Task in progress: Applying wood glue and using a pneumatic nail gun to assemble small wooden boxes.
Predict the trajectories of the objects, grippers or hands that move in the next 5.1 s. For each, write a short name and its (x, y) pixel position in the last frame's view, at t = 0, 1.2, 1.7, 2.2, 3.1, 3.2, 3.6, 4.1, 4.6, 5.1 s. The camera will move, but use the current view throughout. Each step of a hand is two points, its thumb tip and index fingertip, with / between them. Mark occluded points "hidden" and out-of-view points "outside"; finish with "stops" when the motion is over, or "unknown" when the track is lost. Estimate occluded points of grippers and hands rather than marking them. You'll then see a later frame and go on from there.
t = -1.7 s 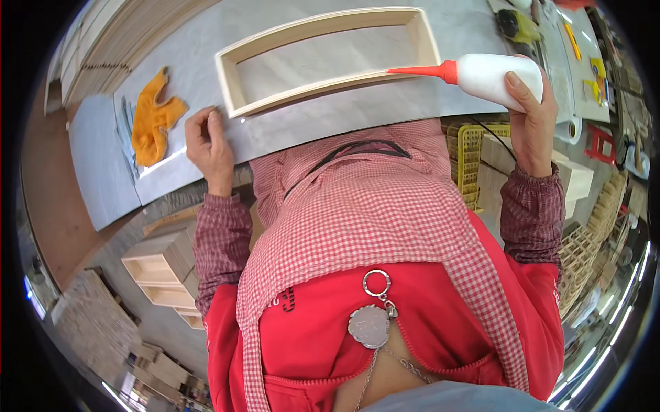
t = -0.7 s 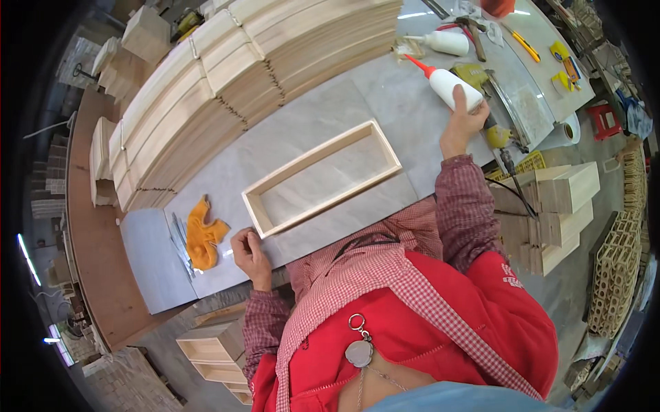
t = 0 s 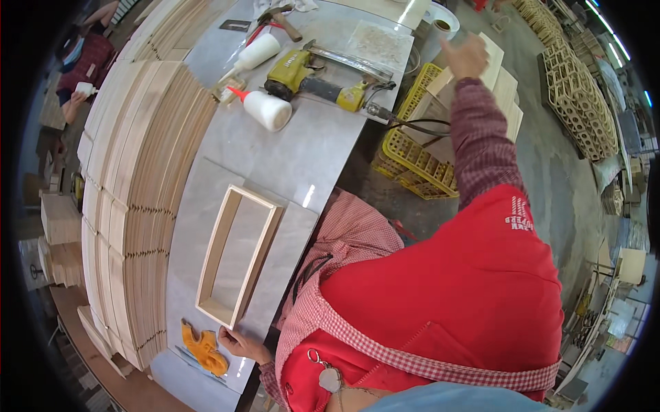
rectangular wooden box frame: (238, 255) (238, 255) (240, 258) (243, 257) (242, 254) (239, 254) (238, 257) (241, 261) (244, 263) (249, 268)
flat wooden base panel: hidden (228, 275) (230, 256) (235, 252) (236, 245) (234, 244) (232, 243) (232, 242) (232, 238) (230, 261)
left hand: (227, 327)/(225, 323) (263, 296)/(229, 260) (260, 267)/(232, 232) (261, 268)/(232, 233) (262, 265)/(228, 227) (264, 261)/(229, 223) (269, 259)/(231, 222) (271, 260)/(233, 223) (274, 260)/(236, 226) (273, 244)/(240, 218)
right hand: (437, 38)/(466, 36) (280, 234)/(255, 221) (286, 210)/(276, 205) (286, 213)/(276, 208) (283, 211)/(271, 206) (279, 213)/(266, 205) (268, 218)/(252, 205) (268, 221)/(248, 204) (259, 218)/(241, 200) (267, 207)/(252, 198)

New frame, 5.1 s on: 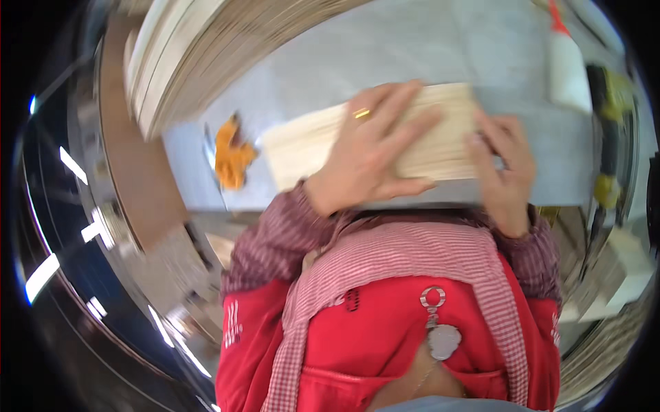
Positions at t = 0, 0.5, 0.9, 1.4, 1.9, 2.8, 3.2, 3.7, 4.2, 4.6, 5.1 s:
rectangular wooden box frame: (371, 144) (376, 133) (387, 122) (374, 127) (375, 147) (364, 140) stops
flat wooden base panel: (371, 137) (374, 126) (382, 117) (371, 122) (378, 136) (368, 131) stops
yellow pneumatic nail gun: (610, 129) (610, 129) (610, 129) (610, 129) (610, 129) (598, 119) (576, 94) (569, 92) (569, 129) (563, 140) (561, 210)
left hand: (435, 180)/(439, 115) (293, 159)/(279, 144) (291, 159)/(283, 150) (347, 151)/(306, 110) (391, 151)/(384, 100) (390, 159)/(386, 102) (392, 164)/(386, 109) (390, 165)/(387, 108) (386, 161)/(386, 104) stops
right hand: (474, 143)/(472, 116) (515, 121)/(517, 95) (532, 122)/(537, 99) (501, 117)/(507, 94) (556, 116)/(562, 88) (578, 193)/(597, 143) (560, 166)/(575, 112) (550, 162)/(567, 105) (558, 196)/(570, 150) (556, 207)/(569, 172) (522, 267)/(536, 245)

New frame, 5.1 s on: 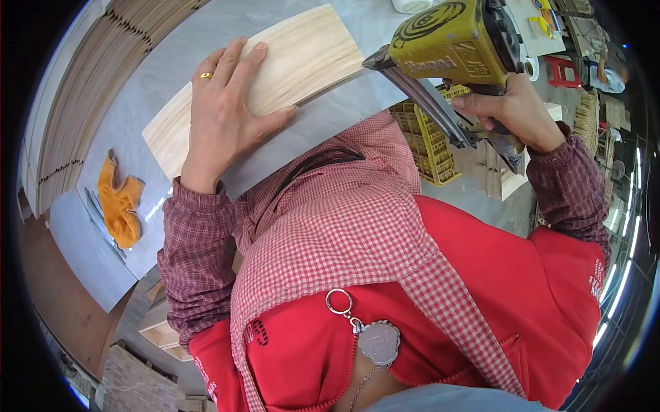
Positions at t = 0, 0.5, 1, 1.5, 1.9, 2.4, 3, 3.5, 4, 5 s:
rectangular wooden box frame: (258, 93) (254, 95) (252, 92) (244, 96) (236, 93) (240, 107) (237, 108) (206, 128) (233, 117) (221, 126)
flat wooden base panel: (258, 85) (254, 88) (251, 86) (242, 90) (235, 89) (239, 103) (236, 104) (204, 116) (237, 106) (234, 108)
yellow pneumatic nail gun: (456, 54) (448, 55) (451, 59) (354, 78) (343, 69) (264, 10) (263, 3) (225, 9) (152, 74) (159, 107)
left hand: (280, 108)/(267, 47) (282, 108)/(261, 48) (235, 137)/(209, 80) (237, 132)/(215, 75) (236, 129)/(212, 75) (245, 140)/(219, 82) (246, 140)/(219, 87) (240, 143)/(230, 131) (280, 138)/(272, 126) (281, 136)/(278, 129)
right hand: (461, 106)/(456, 88) (455, 104)/(451, 84) (452, 113)/(451, 91) (384, 146)/(379, 107) (375, 137)/(369, 99) (319, 60)/(327, 41) (314, 58)/(325, 41) (304, 41)/(310, 25) (250, 68)/(239, 44) (261, 106)/(210, 59)

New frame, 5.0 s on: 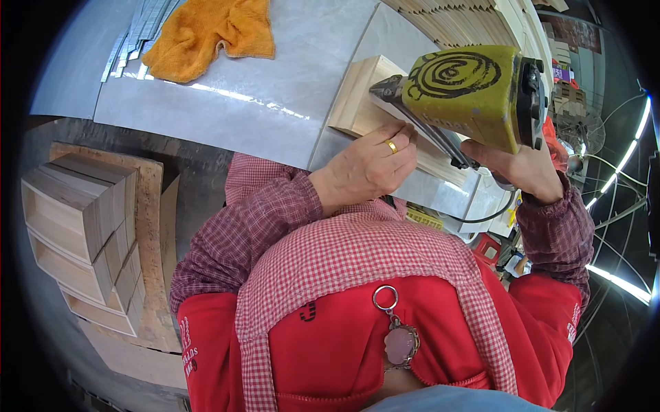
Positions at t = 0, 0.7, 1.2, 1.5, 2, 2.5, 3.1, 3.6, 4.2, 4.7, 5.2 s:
rectangular wooden box frame: (373, 105) (370, 97) (368, 90) (365, 89) (398, 104) (412, 119) (300, 70) (91, 301) (80, 267) (75, 269) (75, 283)
flat wooden base panel: (400, 111) (392, 101) (390, 93) (387, 88) (414, 102) (427, 119) (281, 75) (92, 290) (82, 267) (78, 269) (77, 281)
yellow pneumatic nail gun: (472, 98) (467, 106) (458, 111) (449, 115) (531, 149) (505, 165) (480, 196) stops
left hand: (406, 157)/(412, 152) (394, 158)/(403, 151) (387, 161)/(392, 157) (387, 161)/(392, 156) (395, 143)/(419, 113) (391, 148)/(441, 104) (180, 89)/(258, 39) (104, 318)/(83, 294) (84, 289)/(82, 282) (81, 286)/(77, 280) (60, 295)/(58, 294)
right hand: (470, 152)/(472, 106) (463, 165)/(466, 117) (457, 167)/(461, 117) (458, 163)/(462, 117) (517, 163)/(516, 172) (493, 181)/(498, 184) (438, 157)/(445, 96) (246, 267)/(187, 236) (355, 151)/(343, 133) (371, 161)/(362, 144) (424, 154)/(414, 140)

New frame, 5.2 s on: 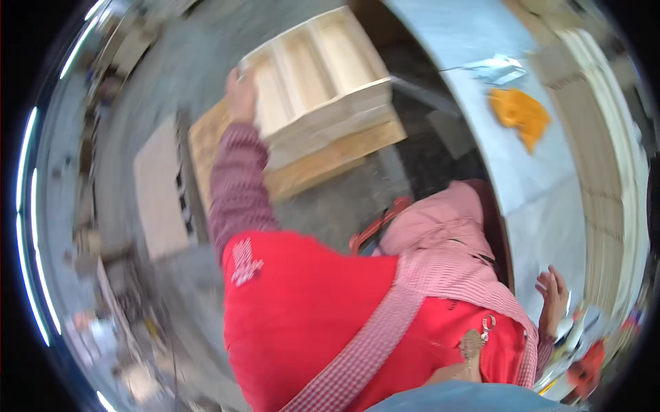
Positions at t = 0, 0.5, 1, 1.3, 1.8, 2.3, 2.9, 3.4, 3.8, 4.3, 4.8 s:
rectangular wooden box frame: (268, 91) (294, 89) stops
long grooved wooden strip: hidden hidden (620, 174) (626, 180) (602, 192) (553, 239) (546, 249) (555, 246) (559, 233) (568, 244) (570, 245)
left hand: (253, 72)/(243, 71) (577, 143)/(588, 122) (609, 146)/(612, 131) (613, 144)/(614, 133) (580, 145)/(581, 138) (504, 83)/(503, 87) (496, 102)/(495, 104) (508, 124)/(504, 121) (518, 165)/(514, 156) (542, 205)/(556, 189) (546, 214)/(568, 195)
right hand: (551, 273)/(548, 264) (547, 319)/(547, 310) (579, 318)/(580, 308) (621, 269)/(617, 258) (604, 283)/(601, 278) (555, 317)/(555, 312) (556, 309)/(554, 306) (570, 291)/(585, 281) (582, 277)/(604, 261) (565, 260)/(586, 243) (560, 259)/(581, 242)

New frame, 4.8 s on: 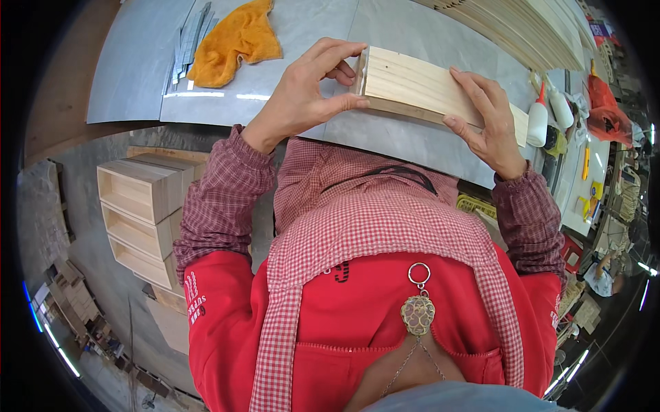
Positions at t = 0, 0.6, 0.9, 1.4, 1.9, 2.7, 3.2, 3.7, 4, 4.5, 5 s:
yellow pneumatic nail gun: (554, 149) (554, 149) (554, 149) (553, 152) (553, 153) (562, 86) (494, 47) (483, 43) (497, 60) (499, 85) (487, 87)
long grooved wooden strip: (438, 95) (438, 95) (438, 94) (442, 97) (444, 98) (421, 90) (408, 88) (405, 90) (403, 89) (392, 84) (387, 81)
left hand: (364, 102)/(370, 49) (373, 106)/(375, 50) (370, 106)/(374, 53) (366, 105)/(370, 53) (364, 105)/(368, 51) (378, 103)/(378, 54) stops
right hand: (445, 116)/(453, 72) (441, 116)/(450, 72) (441, 116)/(449, 72) (517, 129)/(533, 101) (541, 175)/(558, 170) (545, 143)/(553, 151) (485, 109)/(491, 90) (477, 108)/(480, 69) (489, 126)/(491, 83) (486, 162)/(490, 114) (486, 153)/(475, 108)

